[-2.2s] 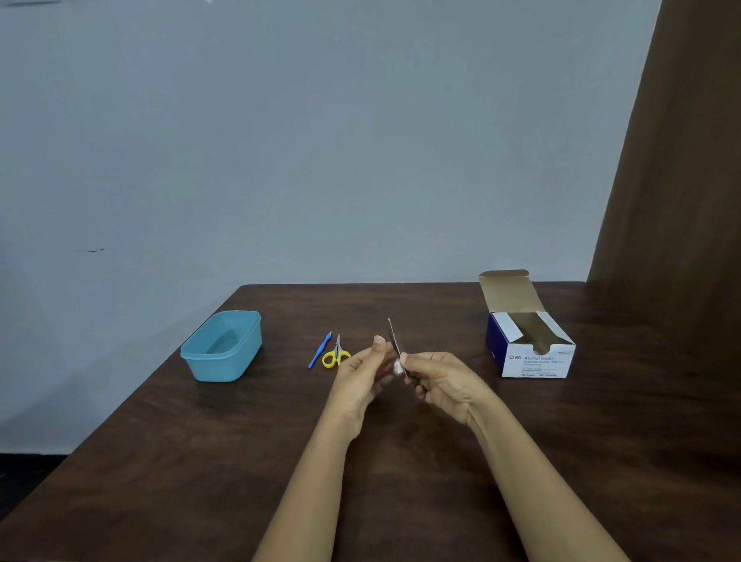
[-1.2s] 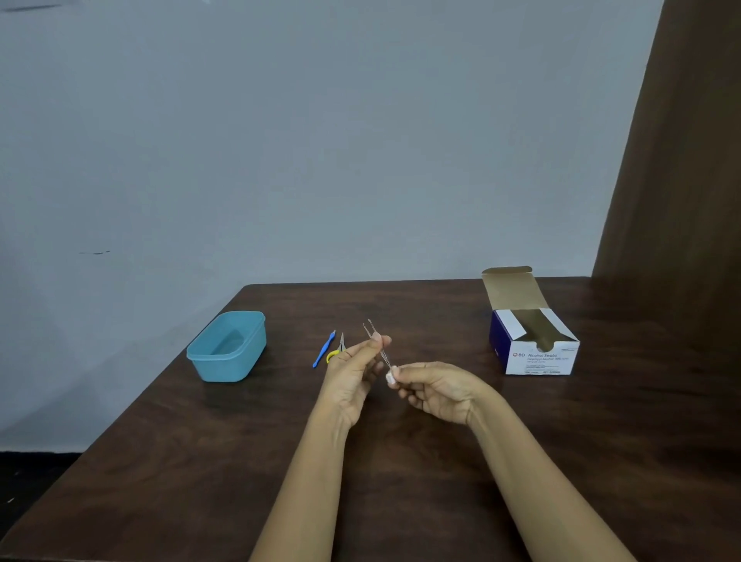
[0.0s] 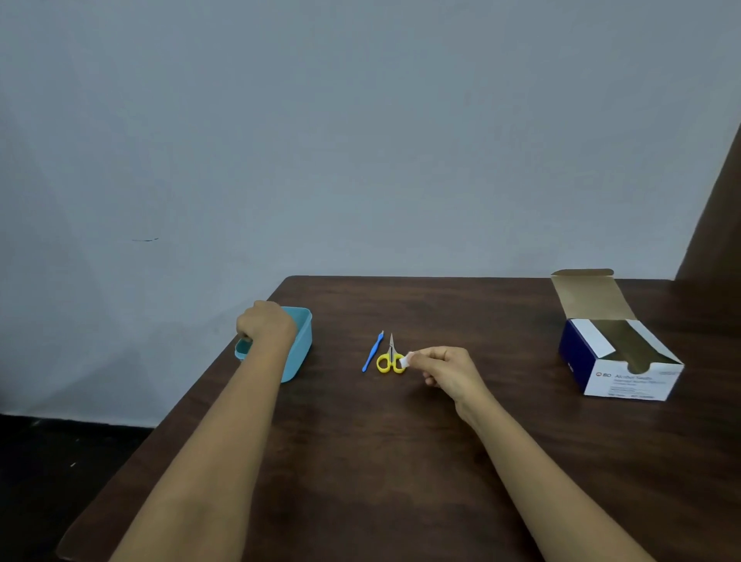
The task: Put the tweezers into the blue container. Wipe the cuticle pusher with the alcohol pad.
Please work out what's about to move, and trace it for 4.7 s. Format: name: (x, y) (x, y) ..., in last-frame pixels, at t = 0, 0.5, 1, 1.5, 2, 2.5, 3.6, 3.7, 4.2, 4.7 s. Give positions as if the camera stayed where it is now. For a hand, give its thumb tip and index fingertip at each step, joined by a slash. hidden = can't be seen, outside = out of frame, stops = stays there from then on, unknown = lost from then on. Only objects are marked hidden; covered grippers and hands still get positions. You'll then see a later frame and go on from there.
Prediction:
white alcohol pad: (405, 360) (408, 357) (423, 356) (427, 351) (471, 355) (485, 358) stops
blue cuticle pusher: (373, 351) (373, 351) (373, 351) (370, 344) (446, 355) (471, 368) (466, 370) (466, 371) (471, 373) (471, 375)
left hand: (270, 331)/(263, 329) (278, 304)/(279, 299) (373, 344)/(355, 339) (363, 342)/(354, 336) (441, 347)/(444, 353) (459, 374)/(465, 374) stops
right hand: (403, 356)/(404, 358) (408, 353)/(408, 357) (427, 358)/(422, 356) (434, 355)/(429, 350) (475, 357)/(470, 352) (478, 366)/(477, 351) (486, 362)/(479, 346) (484, 360)/(479, 346) (486, 353)/(495, 341) (487, 357)/(512, 348)

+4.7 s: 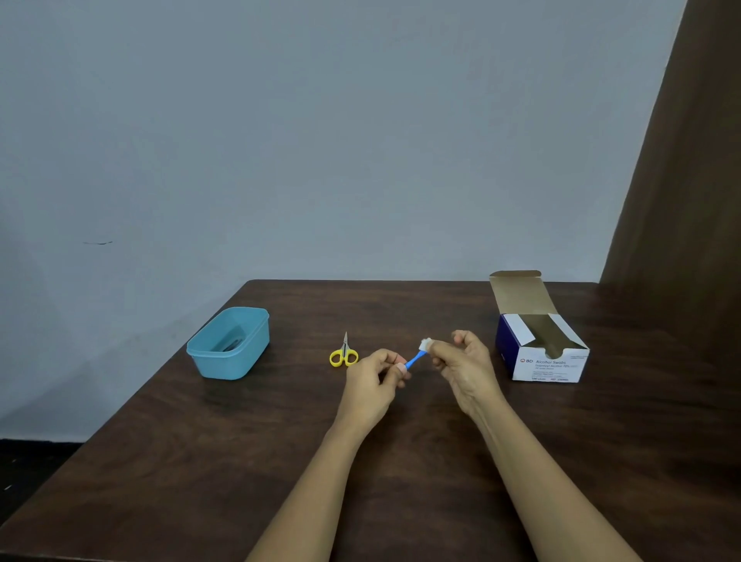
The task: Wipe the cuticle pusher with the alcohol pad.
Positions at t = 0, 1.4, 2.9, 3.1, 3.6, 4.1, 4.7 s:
white alcohol pad: (426, 344) (434, 342) (429, 349) (429, 347) (427, 348) (430, 351) (459, 337)
right hand: (426, 346)/(448, 338) (430, 344)/(459, 349) (428, 355)/(452, 361) (428, 351)/(450, 358) (426, 350)/(441, 351) (429, 351)/(457, 351) (453, 335)/(468, 341)

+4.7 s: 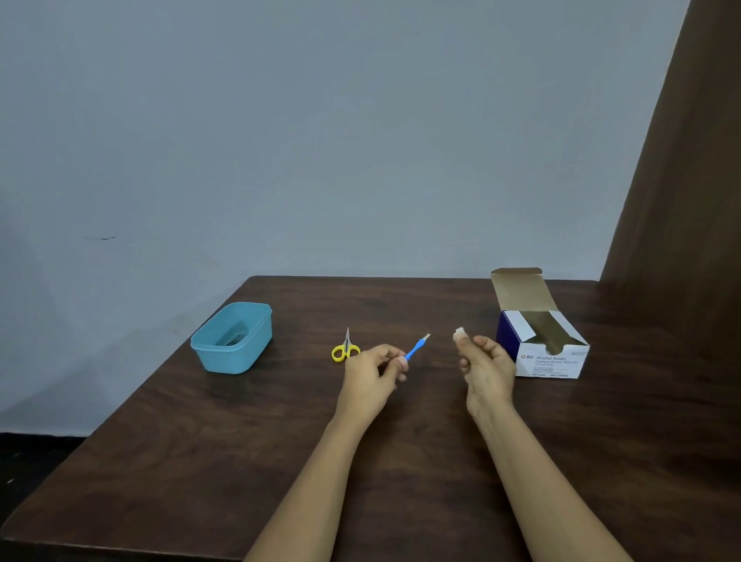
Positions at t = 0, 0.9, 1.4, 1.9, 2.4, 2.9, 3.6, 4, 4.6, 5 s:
white alcohol pad: (460, 333) (423, 339) (420, 338) (421, 341) (422, 339) (424, 342) (437, 337) (432, 343) (431, 340) (424, 340)
blue cuticle pusher: (410, 353) (413, 354) (413, 353) (418, 353) (412, 356) (415, 361) (423, 361) (419, 364) (421, 360) (421, 350)
left hand: (396, 360)/(406, 362) (403, 354)/(421, 358) (402, 355)/(419, 362) (407, 357)/(425, 362) (403, 356)/(419, 360) (408, 358)/(425, 366) (418, 369)/(426, 380) (415, 369)/(423, 380) (416, 366)/(426, 375) (416, 360)/(428, 369)
right hand: (454, 331)/(469, 336) (425, 344)/(425, 336) (427, 340)/(420, 333) (425, 346)/(425, 332) (429, 343)/(428, 329) (422, 344)/(421, 339) (431, 336)/(431, 338) (425, 344)/(425, 344) (427, 341)/(423, 341) (422, 340)/(420, 340)

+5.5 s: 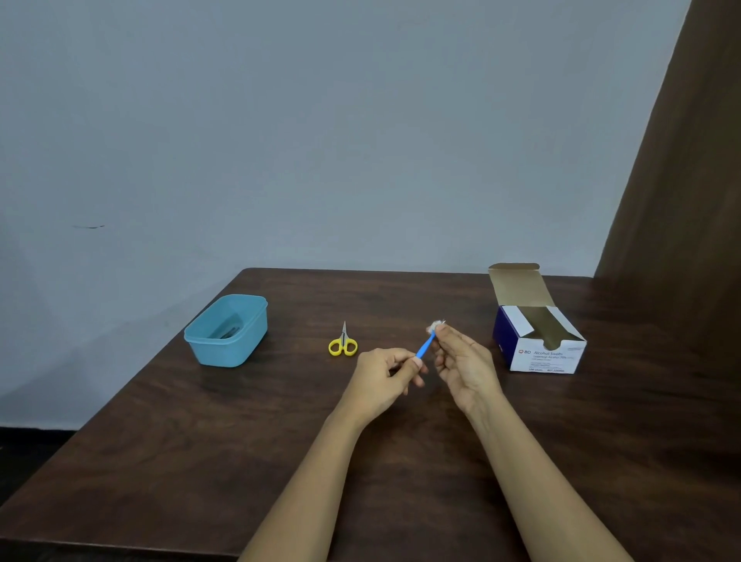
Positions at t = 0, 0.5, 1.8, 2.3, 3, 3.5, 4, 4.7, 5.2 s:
white alcohol pad: (435, 327) (431, 332) (435, 332) (430, 335) (417, 340) (418, 340) (445, 328) (421, 341) (417, 340)
blue cuticle pusher: (423, 350) (418, 352) (421, 355) (421, 353) (417, 344) (422, 338) (434, 345) (423, 339) (427, 332)
left hand: (417, 358)/(426, 367) (411, 360)/(422, 370) (413, 362)/(422, 372) (415, 359)/(426, 368) (411, 354)/(422, 359) (409, 362)/(421, 374) (415, 364)/(421, 377) (407, 364)/(402, 383) (408, 355)/(422, 363)
right hand: (432, 330)/(430, 327) (425, 338)/(424, 329) (428, 332)/(426, 334) (425, 335)/(422, 336) (416, 338)/(414, 343) (415, 338)/(415, 344) (439, 327)/(440, 329) (417, 337)/(417, 346) (414, 336)/(414, 344)

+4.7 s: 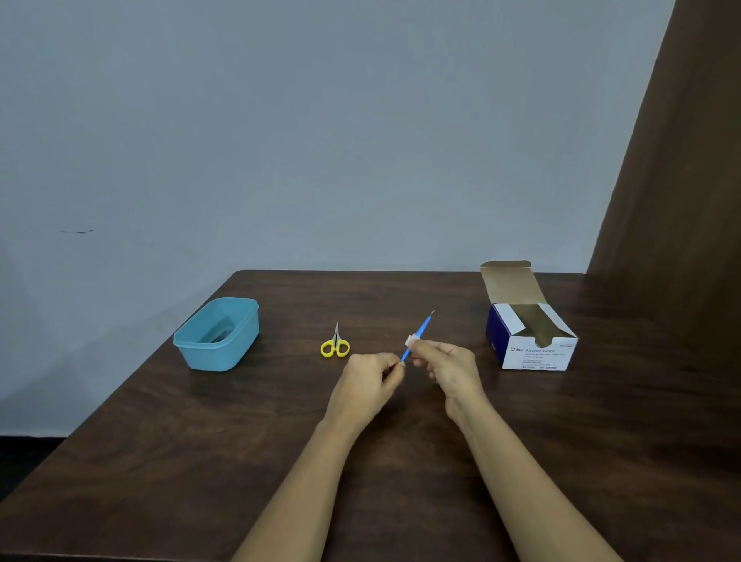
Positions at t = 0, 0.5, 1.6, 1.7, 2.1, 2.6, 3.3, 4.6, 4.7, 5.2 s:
white alcohol pad: (412, 341) (409, 340) (412, 339) (416, 336) (405, 342) (395, 354) (384, 372) (368, 363) (365, 355) (357, 347)
blue cuticle pusher: (415, 340) (418, 332) (421, 330) (425, 329) (411, 325) (399, 332) (379, 340) (266, 287) (244, 292) hidden
left hand: (399, 364)/(394, 384) (399, 356)/(414, 363) (402, 356)/(415, 364) (403, 356)/(416, 365) (402, 357)/(412, 368) (380, 335)/(399, 339) (378, 328)/(391, 332) (268, 272)/(271, 284) (244, 277)/(243, 290) (225, 318)/(212, 309)
right hand: (408, 337)/(408, 346) (406, 336)/(405, 344) (406, 335)/(407, 343) (408, 332)/(409, 341) (398, 338)/(397, 351) (391, 354)/(386, 358) (383, 381)/(379, 378) (368, 368)/(369, 370) (364, 362)/(366, 363) (354, 351)/(357, 352)

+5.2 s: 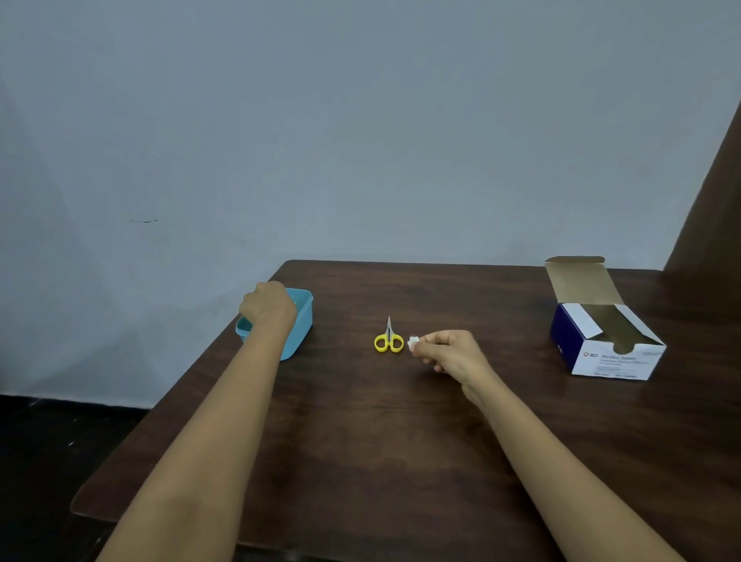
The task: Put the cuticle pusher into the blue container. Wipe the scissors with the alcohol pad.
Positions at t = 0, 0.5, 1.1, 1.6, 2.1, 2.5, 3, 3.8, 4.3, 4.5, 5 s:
white alcohol pad: (413, 343) (420, 339) (452, 334) (461, 340) (472, 327) (469, 331) (450, 334) (452, 341) (452, 331) (447, 335) (456, 330)
yellow-handled scissors: (389, 337) (389, 337) (389, 337) (401, 330) (432, 327) (447, 340) (460, 353) (457, 358) (450, 347) stops
left hand: (281, 308)/(269, 299) (285, 296)/(274, 287) (397, 337)/(373, 329) (398, 336)/(386, 335) (446, 340)/(429, 343) (470, 352)/(431, 363) (475, 361)/(431, 371) (476, 370)/(424, 372) (456, 351)/(415, 322) (458, 350)/(414, 319) (457, 349)/(416, 335)
right hand: (410, 347)/(413, 349) (418, 342)/(420, 343) (455, 339)/(450, 345) (460, 343)/(462, 331) (471, 321)/(469, 332) (466, 332)/(466, 332) (457, 344)/(453, 334) (452, 348)/(454, 339) (450, 336)/(469, 336) (444, 339)/(466, 342) (454, 332)/(475, 333)

